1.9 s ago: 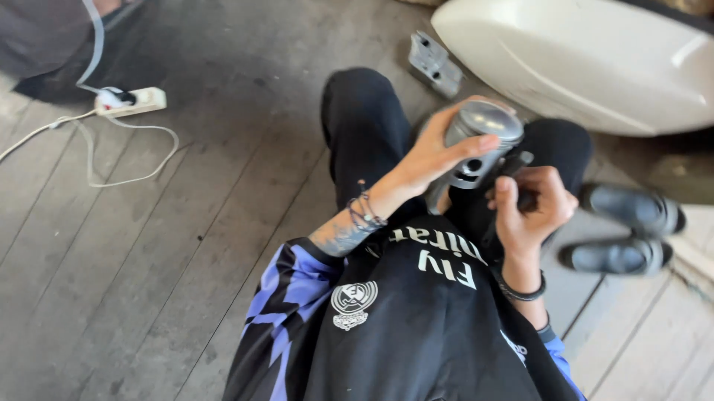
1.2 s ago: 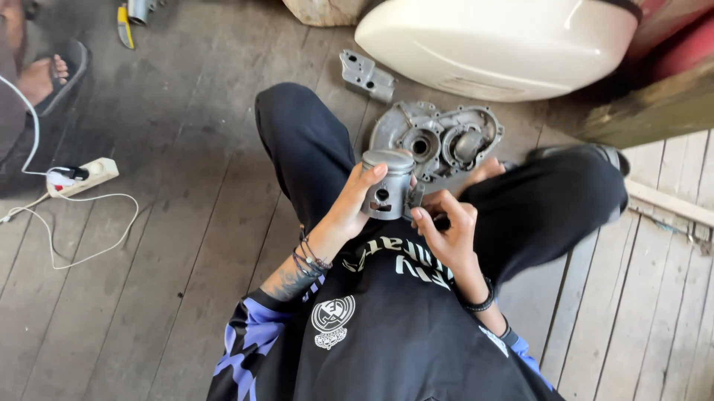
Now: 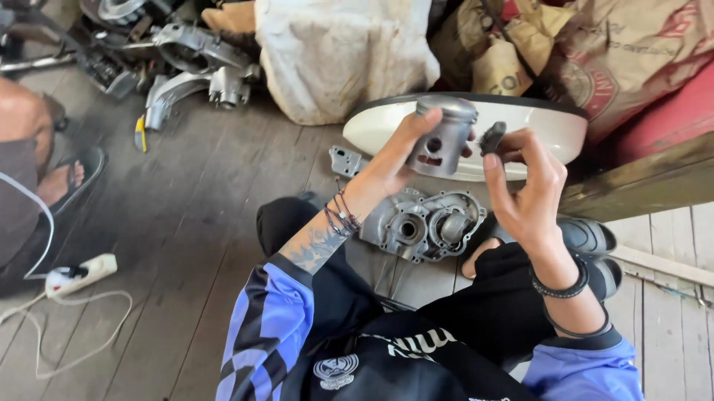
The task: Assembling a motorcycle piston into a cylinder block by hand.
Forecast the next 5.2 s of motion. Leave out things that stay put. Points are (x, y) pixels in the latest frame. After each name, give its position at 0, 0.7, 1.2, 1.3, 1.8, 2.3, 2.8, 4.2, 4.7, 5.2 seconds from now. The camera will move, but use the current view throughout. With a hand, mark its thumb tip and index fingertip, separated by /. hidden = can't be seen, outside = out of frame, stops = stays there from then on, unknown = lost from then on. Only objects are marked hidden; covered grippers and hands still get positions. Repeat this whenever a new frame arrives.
silver metal piston: (441, 136) (410, 117) (410, 110) (405, 107) (409, 110) (424, 109) (436, 113) (460, 145) (458, 151) (456, 154)
dark gray curved-handle brush: (502, 145) (473, 120) (476, 108) (463, 121) (502, 96) (464, 109) (485, 138) (512, 181) (511, 187) (512, 189)
left hand: (443, 106)/(460, 112) (393, 88)/(434, 91) (407, 101)/(428, 90) (405, 100)/(424, 90) (398, 89)/(432, 89) (384, 98)/(428, 81) (424, 124)/(432, 72) (442, 171)/(449, 99) (448, 164)/(451, 116) (448, 167)/(449, 123)
right hand: (491, 152)/(492, 144) (452, 136)/(453, 131) (442, 151)/(461, 130) (428, 163)/(450, 137) (459, 129)/(479, 111) (411, 154)/(455, 103) (426, 148)/(460, 94) (455, 177)/(481, 132) (457, 186)/(480, 139) (457, 193)/(479, 142)

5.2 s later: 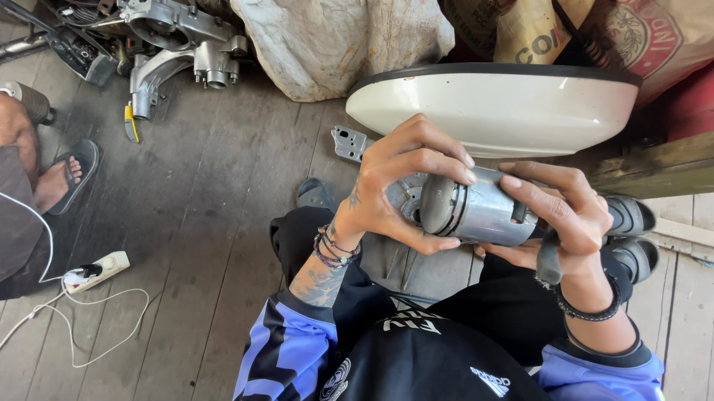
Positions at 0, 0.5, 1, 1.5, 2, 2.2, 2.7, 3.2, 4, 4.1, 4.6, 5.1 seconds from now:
silver metal piston: (477, 206) (477, 208) (486, 197) (468, 207) (443, 203) (433, 189) (437, 180) (443, 167) (449, 184) (451, 179) stops
dark gray curved-handle brush: (549, 247) (557, 245) (574, 238) (545, 243) (503, 237) (490, 235) (480, 218) (485, 209) (532, 223) (533, 220) (518, 227) (508, 233)
left hand: (467, 239)/(468, 179) (466, 243)/(463, 185) (463, 223)/(477, 178) (444, 220)/(455, 194) (402, 211)/(443, 161) (373, 180)/(416, 79) (397, 138)/(432, 74) (395, 161)/(452, 86) (397, 203)/(461, 109) (402, 196)/(462, 109) (406, 189)/(456, 108) (417, 198)/(458, 117)
right hand: (477, 243)/(507, 179) (474, 243)/(506, 180) (475, 238)/(521, 168) (456, 243)/(499, 177) (428, 242)/(484, 177) (419, 248)/(479, 175) (427, 239)/(479, 146) (430, 217)/(483, 147) (461, 236)/(488, 165) (458, 233)/(487, 164) (444, 224)/(489, 156) (435, 214)/(499, 172)

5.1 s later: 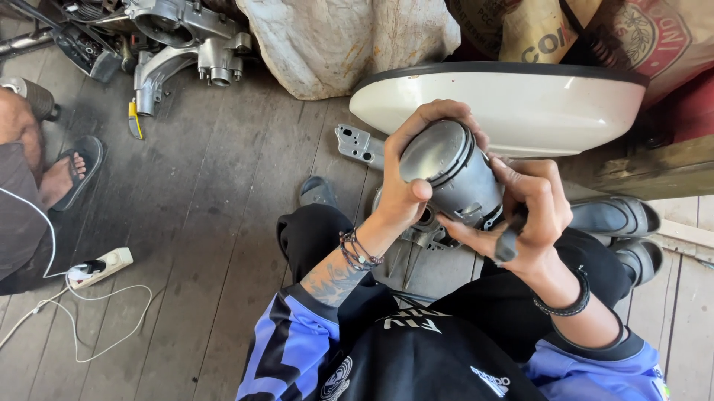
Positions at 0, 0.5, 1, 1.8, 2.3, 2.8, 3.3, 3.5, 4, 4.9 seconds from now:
silver metal piston: (452, 174) (461, 178) (434, 143) (471, 177) (438, 158) (430, 162) (434, 165) (434, 169) (431, 180) (441, 178)
dark gray curved-handle brush: (512, 232) (527, 236) (560, 198) (568, 183) (519, 173) (513, 163) (512, 181) (509, 184) (520, 176) (538, 171)
left hand: (422, 196)/(464, 114) (415, 188)/(466, 101) (381, 127)/(446, 84) (471, 159)/(501, 131) (421, 137)/(463, 112) (405, 135)/(457, 116) (422, 170)/(468, 118) (415, 161)/(472, 119) (417, 166)/(483, 116) (438, 174)/(491, 131)
right hand: (439, 212)/(504, 171) (453, 226)/(510, 167) (557, 207)/(527, 148) (505, 213)/(535, 178) (452, 213)/(487, 174) (453, 208)/(489, 168) (450, 233)/(482, 191) (466, 226)/(491, 182) (477, 219)/(505, 180) (484, 214)/(521, 175)

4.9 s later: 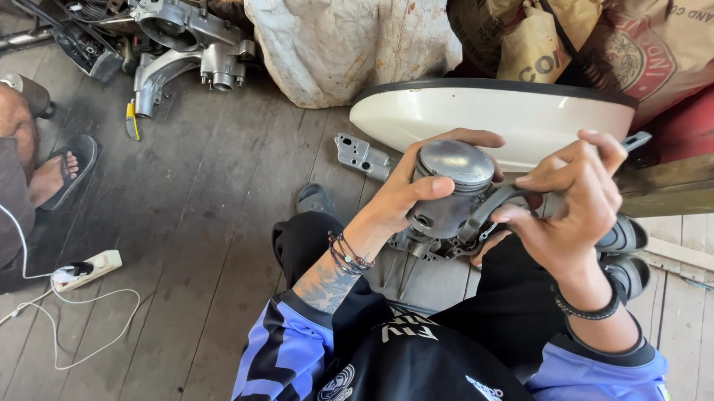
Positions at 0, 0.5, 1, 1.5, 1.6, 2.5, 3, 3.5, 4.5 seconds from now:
silver metal piston: (450, 187) (446, 183) (440, 175) (437, 168) (449, 181) (450, 175) (440, 167) (434, 165) (442, 178)
dark gray curved-handle brush: (541, 184) (534, 185) (527, 191) (519, 195) (536, 185) (537, 189) (521, 193) (511, 196) (532, 186)
left hand: (449, 183)/(497, 144) (449, 179)/(494, 137) (448, 174)/(483, 130) (451, 174)/(475, 126) (462, 184)/(485, 140) (463, 186)/(487, 139) (455, 177)/(478, 132) (452, 170)/(472, 126) (436, 149)/(478, 131)
right hand: (488, 224)/(524, 187) (485, 222)/(522, 190) (470, 232)/(506, 196) (465, 231)/(495, 194) (484, 222)/(516, 187) (478, 226)/(513, 184) (462, 231)/(494, 195) (455, 232)/(487, 198) (474, 218)/(510, 182)

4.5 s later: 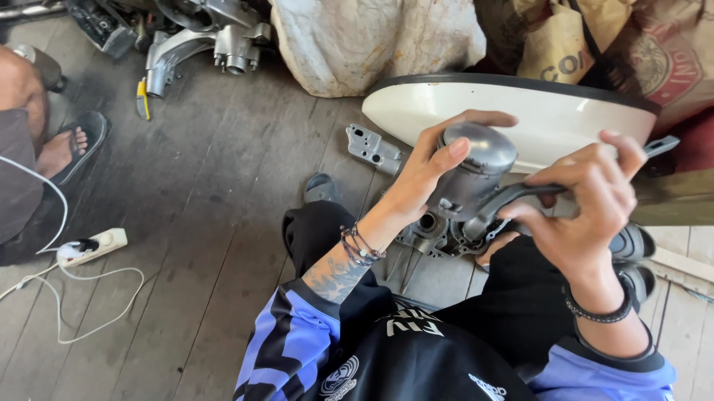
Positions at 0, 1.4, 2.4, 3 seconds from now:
silver metal piston: (471, 172) (449, 153) (457, 158) (477, 173)
dark gray curved-handle brush: (560, 186) (533, 184) (532, 189) (589, 172)
left hand: (469, 141)/(510, 125) (458, 126)/(479, 109) (464, 123)/(490, 114) (479, 147)/(515, 136)
right hand: (497, 215)/(536, 180) (471, 213)/(505, 184) (465, 222)/(503, 195) (517, 206)/(556, 175)

